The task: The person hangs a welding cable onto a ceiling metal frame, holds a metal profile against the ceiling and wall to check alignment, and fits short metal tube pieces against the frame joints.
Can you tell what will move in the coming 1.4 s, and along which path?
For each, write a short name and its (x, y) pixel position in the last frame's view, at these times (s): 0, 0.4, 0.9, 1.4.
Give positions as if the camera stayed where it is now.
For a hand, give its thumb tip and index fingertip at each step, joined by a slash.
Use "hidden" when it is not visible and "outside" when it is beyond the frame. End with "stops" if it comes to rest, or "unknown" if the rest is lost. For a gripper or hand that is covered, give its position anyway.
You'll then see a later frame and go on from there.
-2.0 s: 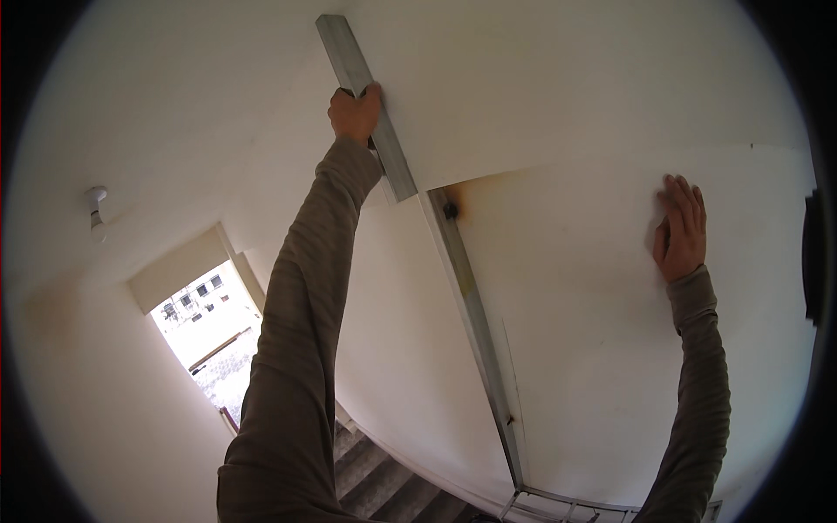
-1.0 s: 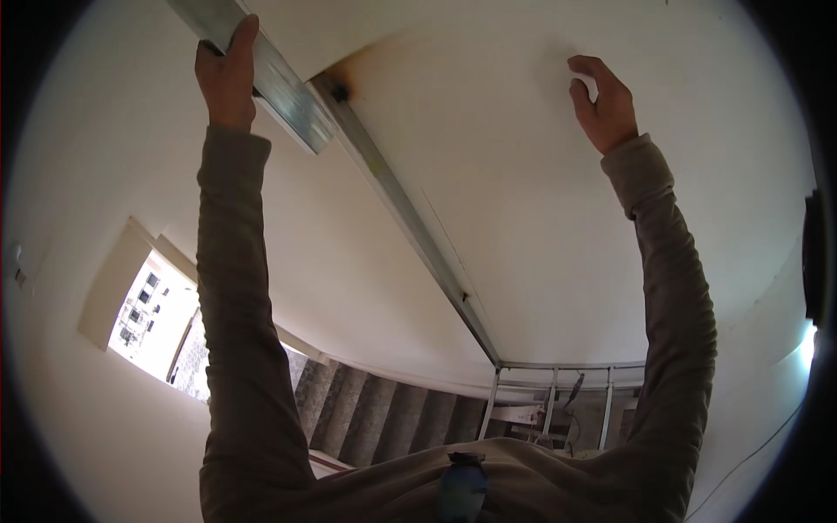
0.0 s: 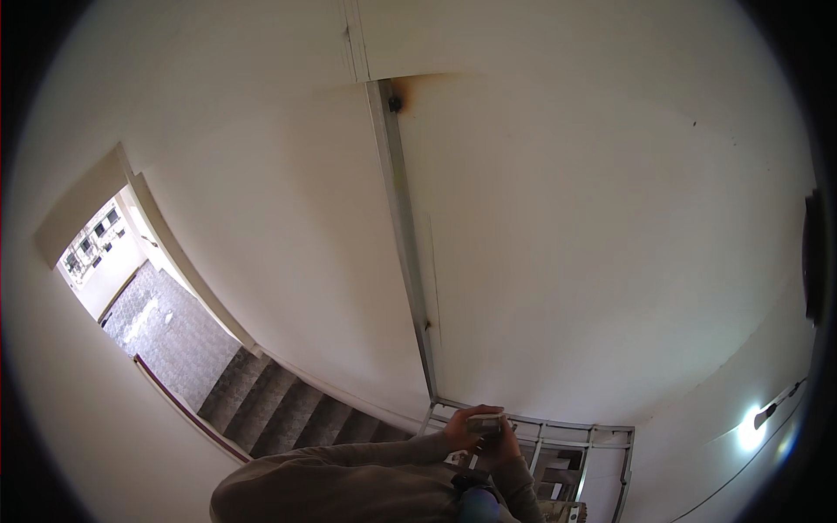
long rectangular metal tube: (485, 425) (367, 383) (301, 338) (318, 23)
left hand: (493, 431)/(499, 411) (378, 380)/(369, 374) (298, 318)/(300, 320) outside/(326, 6)
right hand: (511, 411)/(486, 410) (484, 453)/(490, 452) (546, 361)/(549, 358) (630, 0)/outside

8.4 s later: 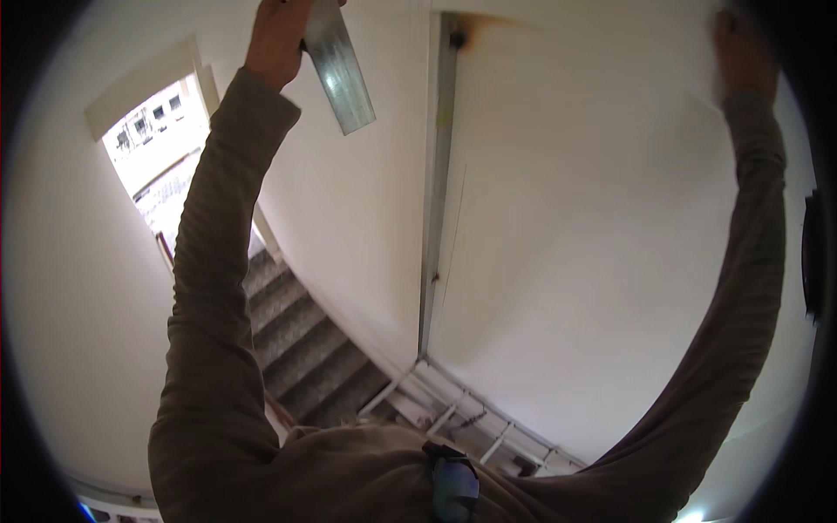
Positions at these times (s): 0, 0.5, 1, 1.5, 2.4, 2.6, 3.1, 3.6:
long rectangular metal tube: (324, 33) (230, 438) outside outside outside outside (325, 513) (325, 513)
black sunglasses with mirrored lenses: (452, 482) (452, 482) (452, 482) (452, 482) (317, 395) (313, 390) (361, 428) (296, 450)
left hand: outside (249, 444)/(243, 445) outside outside (368, 501)/(376, 504) (355, 496)/(361, 499) (411, 478)/(412, 480) (218, 509)/(198, 499)

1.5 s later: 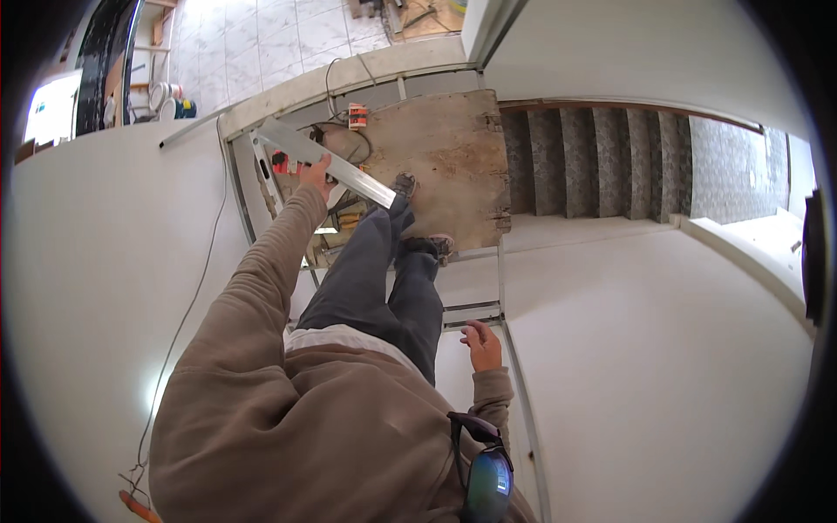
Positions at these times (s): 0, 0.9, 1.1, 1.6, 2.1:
long rectangular metal tube: (327, 162) (372, 157) (391, 142) (412, 155) (412, 155)
black sunglasses with mirrored lenses: (484, 460) (528, 325) (542, 268) (477, 286) (517, 316)
left hand: (327, 150)/(321, 151) (400, 172)/(391, 172) (414, 158)/(407, 158) (397, 242)/(394, 232) (525, 136)/(576, 106)
right hand: (468, 324)/(466, 318) (446, 203)/(423, 199) (504, 208)/(497, 194) (468, 251)/(468, 247) (527, 309)/(538, 293)

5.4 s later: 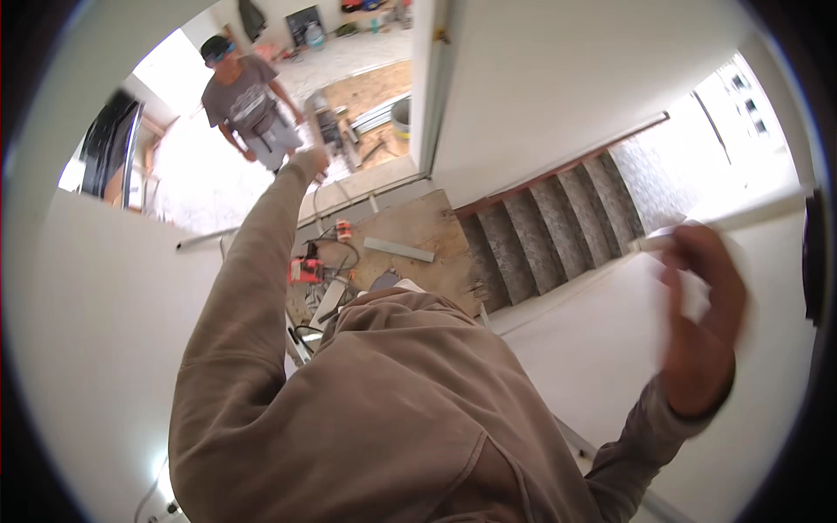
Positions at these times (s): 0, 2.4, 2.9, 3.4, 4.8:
black sunglasses with mirrored lenses: hidden hidden (558, 298) (555, 321) hidden
left hand: (362, 168)/(360, 167) (405, 262)/(409, 258) (513, 310)/(536, 286) (558, 293)/(565, 295) (111, 53)/(108, 29)

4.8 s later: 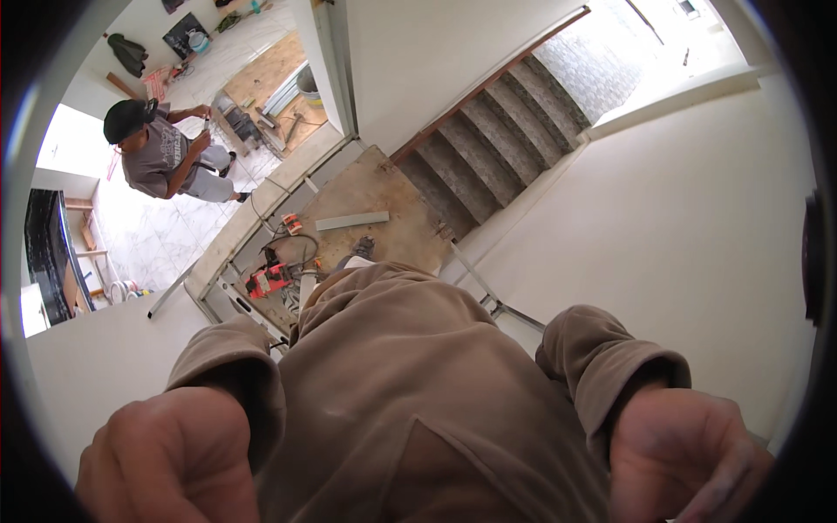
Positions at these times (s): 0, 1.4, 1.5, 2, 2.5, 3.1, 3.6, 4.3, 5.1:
short rectangular metal tube: hidden (246, 129) (246, 129) (246, 129) (259, 169) (493, 255) (644, 424) (757, 448) (759, 446)

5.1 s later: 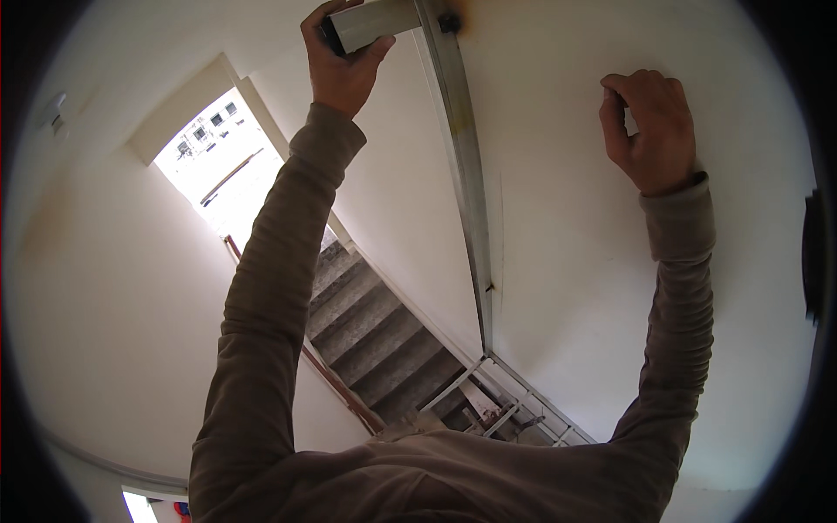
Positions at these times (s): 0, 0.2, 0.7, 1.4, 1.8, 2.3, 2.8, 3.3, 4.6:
short rectangular metal tube: (373, 24) (369, 24) (420, 66) (399, 56) (369, 39) (372, 24) (371, 22) (366, 19) (374, 21)
left hand: (396, 37)/(344, 1) (394, 38)/outside (411, 81)/(407, 46) (358, 102)/(335, 17) (367, 35)/(350, 30) (368, 21)/(345, 31) (368, 19)/(348, 30) (367, 16)/(340, 24) (371, 16)/(351, 25)
right hand: (614, 88)/(614, 88) (612, 89)/(612, 88) (548, 88)/(547, 62) (440, 83)/(445, 22) (536, 53)/(539, 24) (561, 64)/(556, 46) (561, 65)/(565, 59) stops

